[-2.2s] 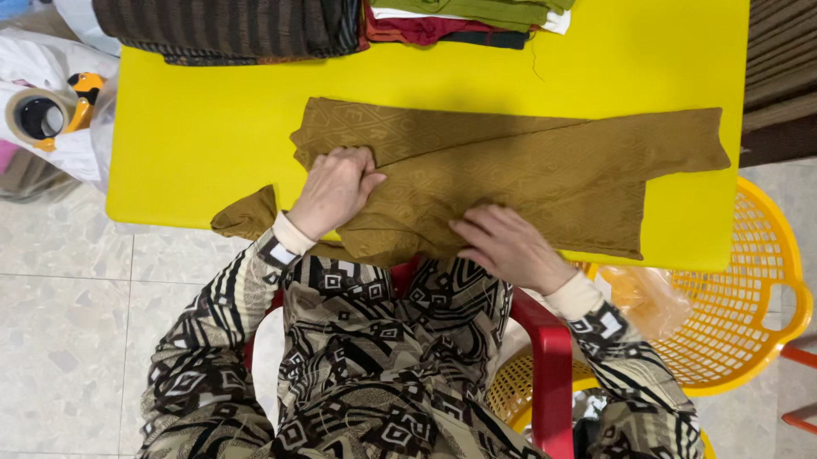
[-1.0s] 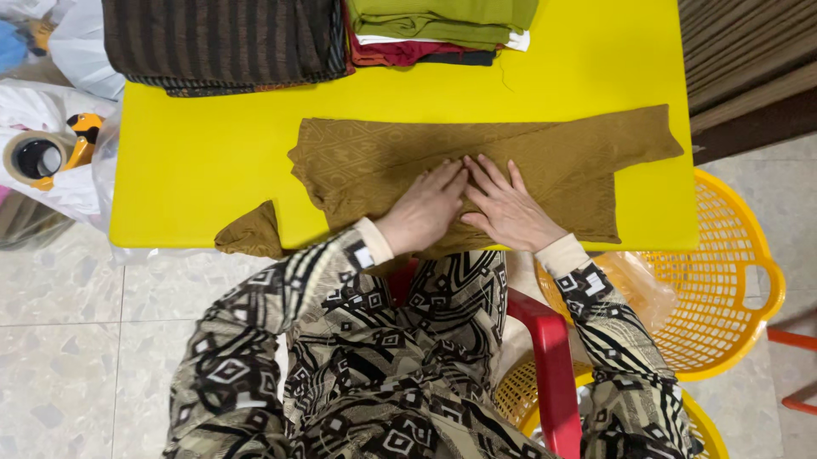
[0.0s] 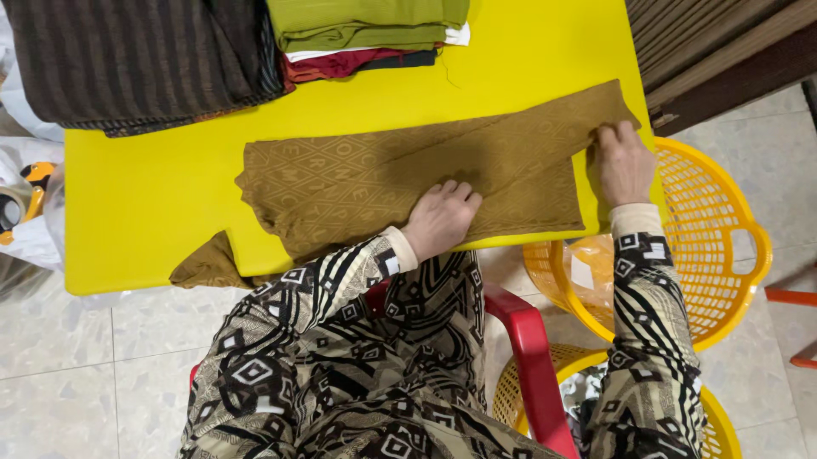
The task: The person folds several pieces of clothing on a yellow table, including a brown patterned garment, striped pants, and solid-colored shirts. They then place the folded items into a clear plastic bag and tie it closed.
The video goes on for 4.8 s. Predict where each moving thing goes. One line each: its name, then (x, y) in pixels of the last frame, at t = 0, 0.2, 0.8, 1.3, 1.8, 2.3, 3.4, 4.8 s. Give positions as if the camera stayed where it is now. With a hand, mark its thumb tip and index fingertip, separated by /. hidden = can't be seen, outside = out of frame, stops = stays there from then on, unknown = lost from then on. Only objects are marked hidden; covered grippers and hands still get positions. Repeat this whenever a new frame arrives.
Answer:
brown patterned garment: (421, 181) (422, 183) (421, 180) (418, 177) (420, 179) (417, 177) (431, 162) (412, 169)
left hand: (464, 215)/(470, 205) (469, 219)/(470, 213) (456, 205)/(462, 163) (459, 217)/(462, 164) (512, 196)/(516, 151) (510, 198)/(516, 152) (285, 252)/(290, 241) (365, 272)/(377, 252)
right hand: (597, 147)/(599, 134) (629, 145)/(627, 131) (492, 183)/(490, 156) (495, 190)/(501, 143) (527, 174)/(542, 126) (576, 145)/(590, 110) (417, 269)/(417, 258) (423, 331)/(408, 303)

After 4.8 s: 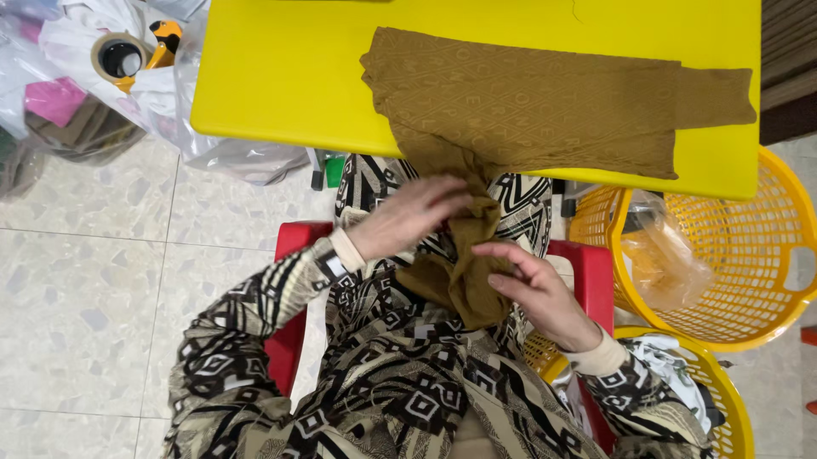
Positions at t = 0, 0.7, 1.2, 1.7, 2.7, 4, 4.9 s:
brown patterned garment: (517, 112) (502, 117) (503, 116) (508, 115) (513, 142) (518, 143) (511, 134)
left hand: (435, 214)/(454, 195) (430, 194)/(439, 197) (410, 174)/(421, 177) (409, 186)/(419, 161) (419, 136)/(410, 128) (503, 187)/(528, 137) (608, 186)/(641, 148)
right hand: (492, 282)/(480, 252) (549, 307)/(544, 290) (524, 326)/(530, 323) (520, 318)/(516, 310) (661, 123)/(665, 125) (754, 119)/(774, 113) (795, 132)/(796, 133)

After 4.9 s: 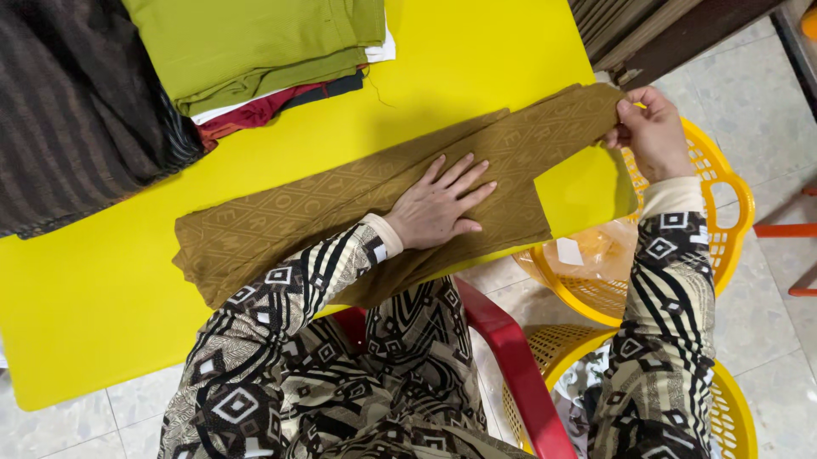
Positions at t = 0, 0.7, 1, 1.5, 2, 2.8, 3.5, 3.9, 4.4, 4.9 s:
brown patterned garment: (383, 210) (369, 207) (362, 209) (380, 219) (377, 223) (352, 217) (386, 217) (406, 213) (454, 200) (466, 212)
left hand: (480, 230)/(491, 183) (519, 183)/(524, 147) (524, 196)/(528, 148) (437, 90)/(454, 122) (439, 155)/(440, 121) (273, 222)/(264, 176) (220, 296)/(249, 260) (230, 247)/(242, 228) (501, 126)/(516, 105) (482, 107)/(486, 95)
right hand: (620, 103)/(622, 103) (576, 132)/(600, 109) (575, 128)/(592, 122) (472, 173)/(466, 153) (475, 196)/(474, 166) (331, 314)/(322, 257) (289, 304)/(299, 279) (310, 271)/(325, 262) (494, 221)/(506, 218) (523, 194)/(547, 172)

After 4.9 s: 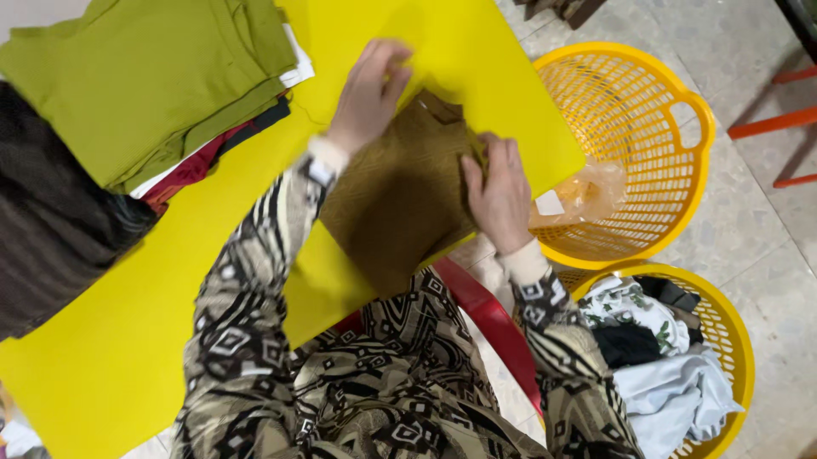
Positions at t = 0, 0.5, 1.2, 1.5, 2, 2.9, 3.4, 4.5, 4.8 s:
brown patterned garment: (408, 191) (416, 191) (383, 193) (379, 208) outside outside stops
clear plastic bag: (581, 194) (581, 194) (581, 194) (581, 194) (581, 194) (581, 194) (581, 194) (529, 219) (594, 232)
white paper slip: (549, 204) (549, 204) (549, 204) (549, 204) (549, 204) (549, 204) (549, 204) (549, 204) (567, 270)
left hand: (405, 79)/(407, 66) (410, 226)/(401, 168) (356, 230)/(316, 195) (375, 241)/(347, 196) (73, 200)/outside (279, 101)/(280, 91) (533, 255)/(548, 230) (479, 234)/(458, 215) (527, 248)/(534, 221)
right hand: (464, 161)/(482, 134) (476, 133)/(492, 125) (452, 153)/(484, 133) (457, 161)/(483, 134) (242, 20)/outside (520, 167)/(522, 165) (563, 256)/(574, 243) (566, 242)/(590, 237) (687, 255)/(716, 241)

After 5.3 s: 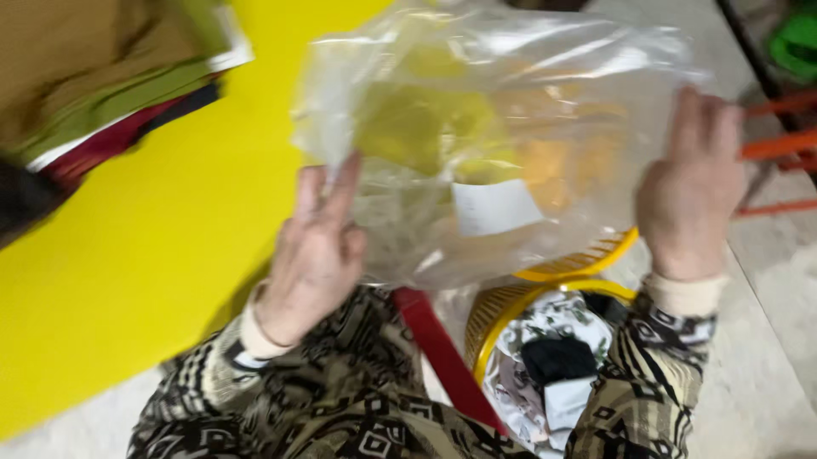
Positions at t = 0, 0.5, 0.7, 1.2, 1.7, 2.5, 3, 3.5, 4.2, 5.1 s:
clear plastic bag: (498, 147) (335, 179) (333, 189) (333, 189) (316, 178) (355, 145) (358, 159) stops
white paper slip: (495, 207) (364, 223) (344, 234) (296, 211) (197, 211) (204, 199) (211, 189) (211, 189) (211, 189) hidden
dark brown striped garment: (23, 198) (23, 198) (23, 198) (23, 198) (23, 198) (23, 198) (23, 198) (14, 140) (59, 128) (321, 142)
left hand: (339, 226)/(348, 152) (259, 256)/(240, 206) (248, 264)/(229, 214) (259, 267)/(230, 225) (196, 227)/(150, 217) (300, 217)/(303, 179) (127, 177)/(126, 172) (83, 128)/(95, 127) outside/(50, 141) (311, 164)/(288, 137)
right hand: (680, 171)/(686, 99) (411, 233)/(383, 201) (378, 250)/(363, 213) (340, 203)/(322, 196) (246, 259)/(209, 191) (376, 194)/(334, 150) (250, 139)/(242, 128) (154, 67)/(178, 86) unknown

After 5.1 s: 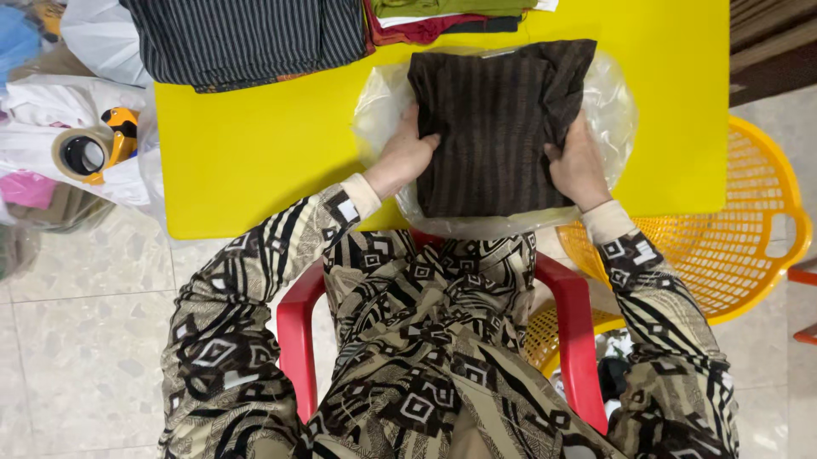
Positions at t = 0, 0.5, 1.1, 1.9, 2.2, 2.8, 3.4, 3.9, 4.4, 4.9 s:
clear plastic bag: (495, 140) (509, 137) (509, 131) (493, 132) (489, 142) (481, 136) (496, 125) (499, 119) (504, 126) (504, 126)
dark brown striped garment: (495, 131) (503, 129) (511, 133) (503, 134) (501, 130) (531, 120) (536, 120) (529, 113) (515, 129) (492, 138)
left hand: (433, 137)/(416, 99) (401, 92)/(409, 56) (398, 58)/(396, 37) (495, 247)/(493, 234) (487, 268)/(492, 261) (507, 39)/(519, 30) (553, 10)/outside (537, 147)/(578, 72) (535, 135)/(561, 58) (474, 155)/(475, 101)
right hand: (549, 146)/(569, 96) (544, 128)/(554, 111) (551, 135)/(583, 95) (544, 118)/(574, 93) (557, 108)/(573, 88) (487, 152)/(497, 95) (492, 161)/(499, 101) (654, 61)/(678, 3) (566, 127)/(567, 99) (502, 167)/(516, 99)

